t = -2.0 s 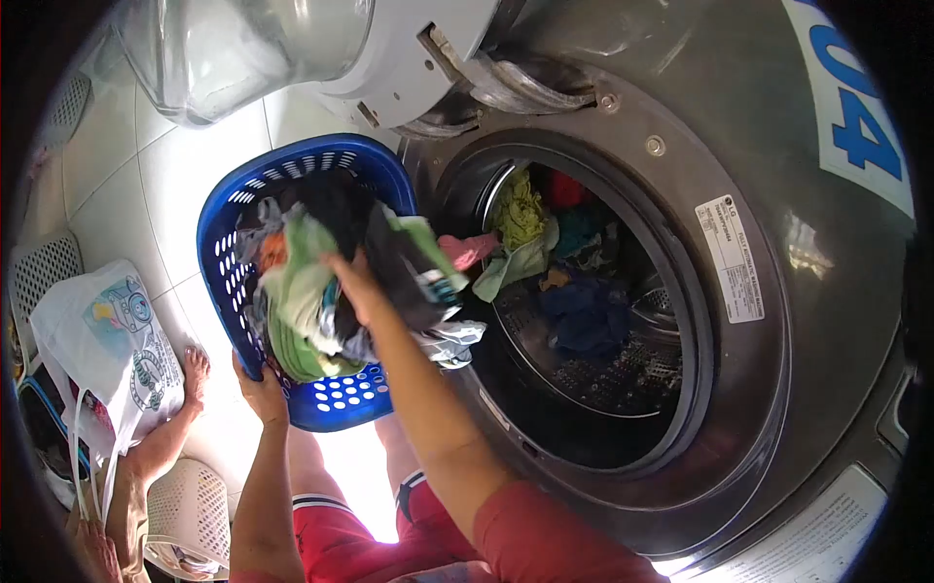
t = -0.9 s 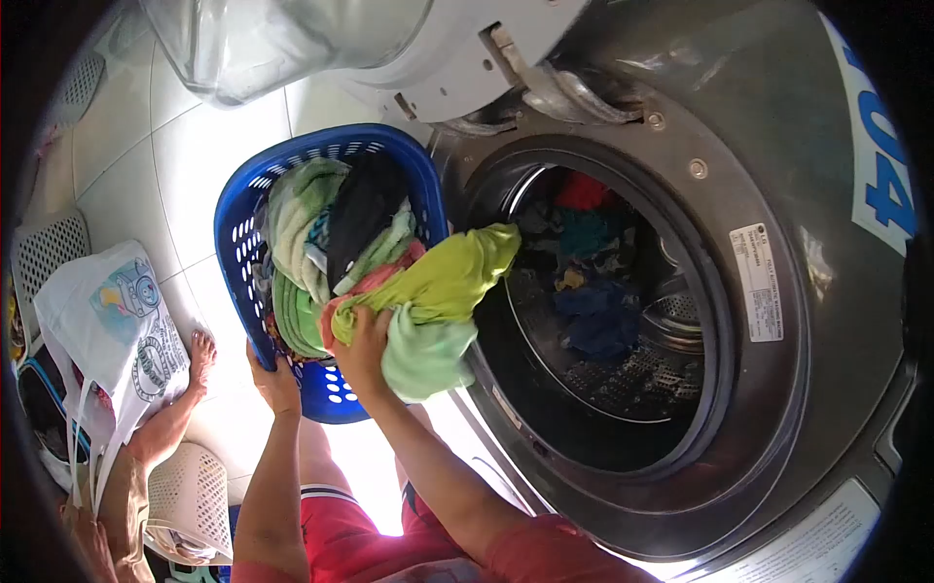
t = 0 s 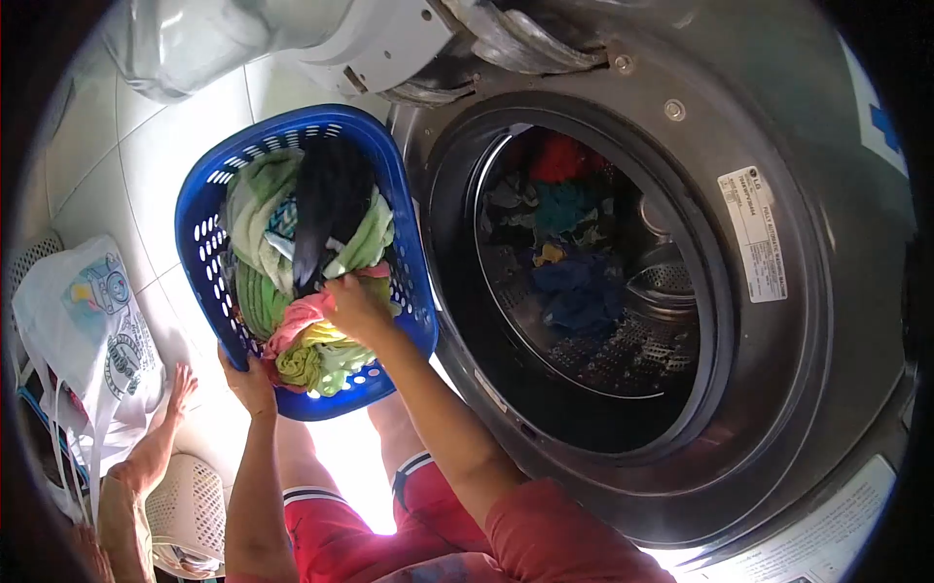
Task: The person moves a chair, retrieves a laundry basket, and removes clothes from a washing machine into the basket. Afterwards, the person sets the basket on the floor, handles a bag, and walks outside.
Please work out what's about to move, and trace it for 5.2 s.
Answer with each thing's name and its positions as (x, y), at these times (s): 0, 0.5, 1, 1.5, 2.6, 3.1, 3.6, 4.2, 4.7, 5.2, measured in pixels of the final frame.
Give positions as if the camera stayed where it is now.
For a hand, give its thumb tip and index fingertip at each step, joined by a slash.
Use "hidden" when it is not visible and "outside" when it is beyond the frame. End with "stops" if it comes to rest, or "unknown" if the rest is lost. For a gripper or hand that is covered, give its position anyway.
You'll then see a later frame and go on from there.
bunch of red, teal and grey-green clothes: (555, 192) (555, 192) (549, 191) (410, 272) (335, 288) (305, 216) (302, 206) stops
bunch of zebra-striped and grey clothes: hidden hidden hidden (544, 197) (544, 197) (544, 197) (543, 193) (538, 185) (444, 279) (329, 308)
right hand: (340, 287)/(341, 275) (538, 179)/(579, 173) (504, 218)/(522, 198) (412, 363)/(424, 303) (333, 364)/(343, 334) (287, 230)/(303, 181) (550, 195)/(573, 195) (512, 178)/(539, 179) (438, 337)/(454, 309) (313, 360)/(317, 357)

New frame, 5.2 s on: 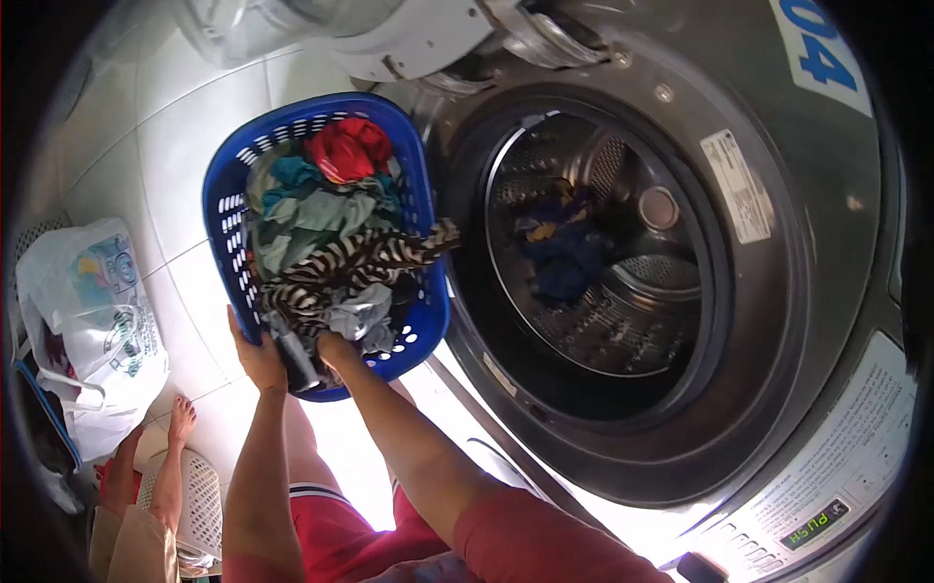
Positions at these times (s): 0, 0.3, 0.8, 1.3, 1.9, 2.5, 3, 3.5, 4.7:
blue perforated laundry basket: (325, 245) (329, 244) (323, 237) (330, 246) (319, 263) (324, 263) (318, 257) (324, 256) (275, 327)
bunch of purple-yellow and blue clothes: (562, 245) (562, 245) (549, 214) (517, 233) (412, 367) (346, 298) (355, 279) (362, 270) (362, 270)
left hand: (261, 334)/(229, 306) (262, 331)/(229, 306) (262, 329)/(230, 317) (264, 334)/(224, 316) (284, 412)/(278, 393) (331, 364)/(303, 334) (293, 342)/(262, 318) (271, 362)/(260, 351) (273, 415)/(262, 399)
right hand: (324, 343)/(327, 342) (533, 236)/(529, 230) (522, 210)/(534, 219) (511, 252)/(536, 243) (522, 517)/(479, 460) (342, 355)/(357, 306) (422, 336)/(432, 326) (395, 368)/(385, 365) (380, 386)/(380, 377)

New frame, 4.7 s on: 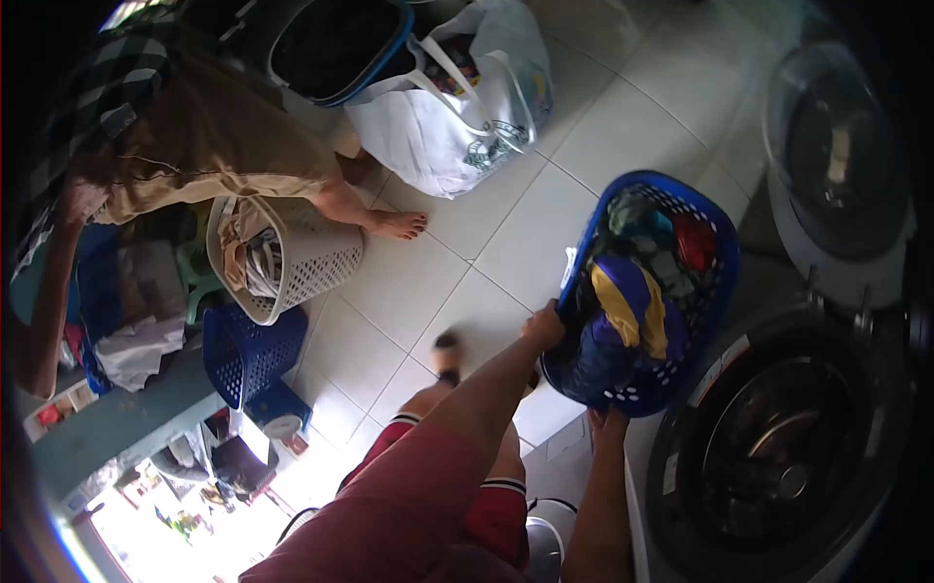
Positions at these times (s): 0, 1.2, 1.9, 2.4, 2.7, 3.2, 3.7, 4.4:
blue perforated laundry basket: (641, 291) (337, 369) (321, 377) (316, 380) (287, 380) (249, 369) stops
empty blue laundry basket: (251, 347) (251, 347) (240, 351) (191, 441) (179, 477) (224, 517) (271, 528) (299, 542)
left hand: (557, 323)/(555, 305) (279, 376)/(278, 370) (243, 378)/(248, 370) (197, 496)/(199, 483) (199, 525)/(198, 515) (233, 550)/(234, 539) (269, 549)/(275, 538) (295, 559)/(298, 555)
right hand: (616, 399)/(615, 396) (369, 425)/(383, 417) (358, 374)/(372, 368) (353, 401)/(359, 392) (308, 403)/(318, 387) (274, 398)/(281, 384) (322, 441)/(329, 433) (255, 539)/(260, 527)

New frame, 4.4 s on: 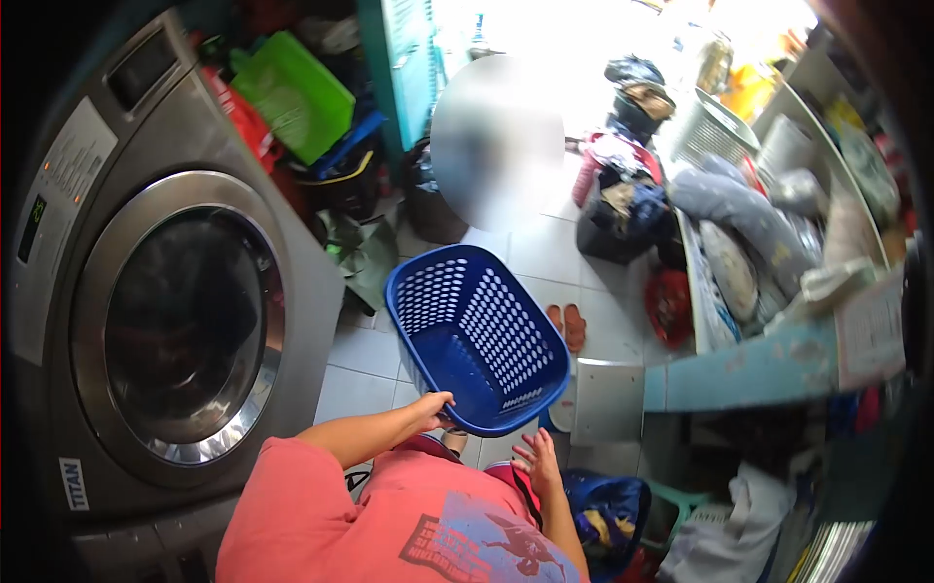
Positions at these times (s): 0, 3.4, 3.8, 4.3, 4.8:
empty blue laundry basket: (476, 340) (455, 214) (431, 179) (376, 176) (369, 200)
olive green tote bag: (362, 255) (354, 235) (315, 186) (315, 173) (308, 186)
left hand: (453, 404)/(454, 401) (342, 230)/(339, 234) (311, 174)/(293, 172) (307, 149)/(289, 156) (312, 185)/(295, 189)
right hand: (539, 438)/(539, 434) (504, 183)/(505, 192) (484, 162)/(480, 168) (417, 192)/(412, 192) (380, 230)/(379, 236)

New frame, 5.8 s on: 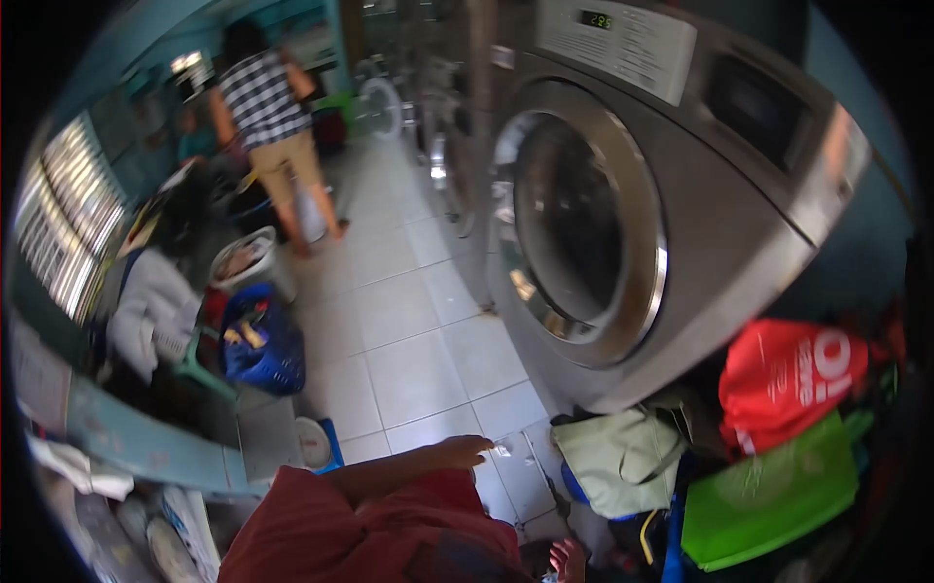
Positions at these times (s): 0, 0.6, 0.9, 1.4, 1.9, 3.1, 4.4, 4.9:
left hand: (482, 459)/(495, 447) (384, 466)/(380, 452) (345, 439)/(350, 434) (285, 377)/(287, 382) (286, 290)/(291, 289) (284, 242)/(286, 244) (310, 222)/(312, 226) (331, 279)/(335, 286)
right hand: (569, 543)/(566, 539) (249, 261)/(165, 289) (197, 128)/(165, 136) (364, 296)/(367, 302) (435, 254)/(436, 257) (375, 208)/(376, 213) (409, 203)/(412, 208) (398, 214)/(401, 220)

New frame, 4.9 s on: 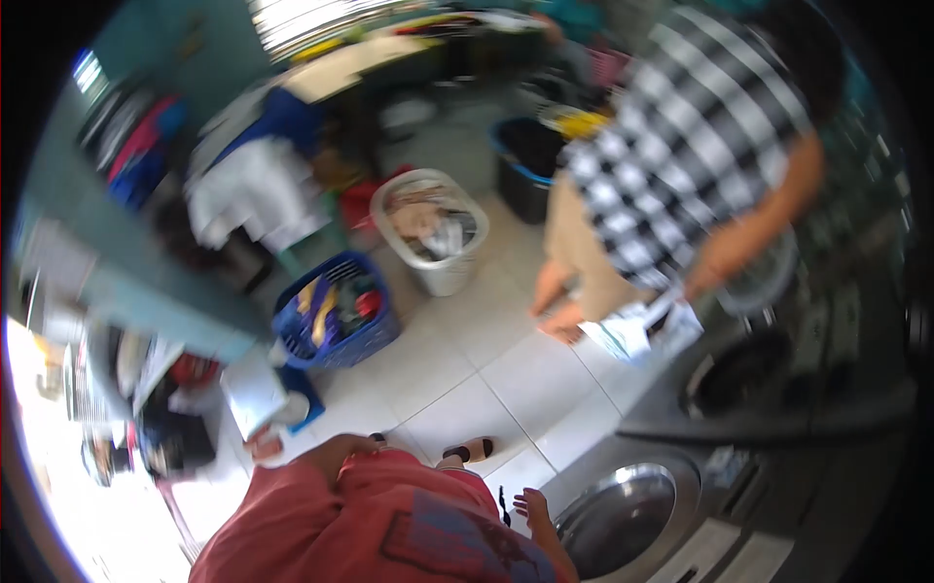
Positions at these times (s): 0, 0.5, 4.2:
left hand: (383, 452)/(383, 452) (347, 522)/(350, 517) (138, 567)/(142, 568)
right hand: (524, 492)/(524, 489) (451, 460)/(454, 456) unknown

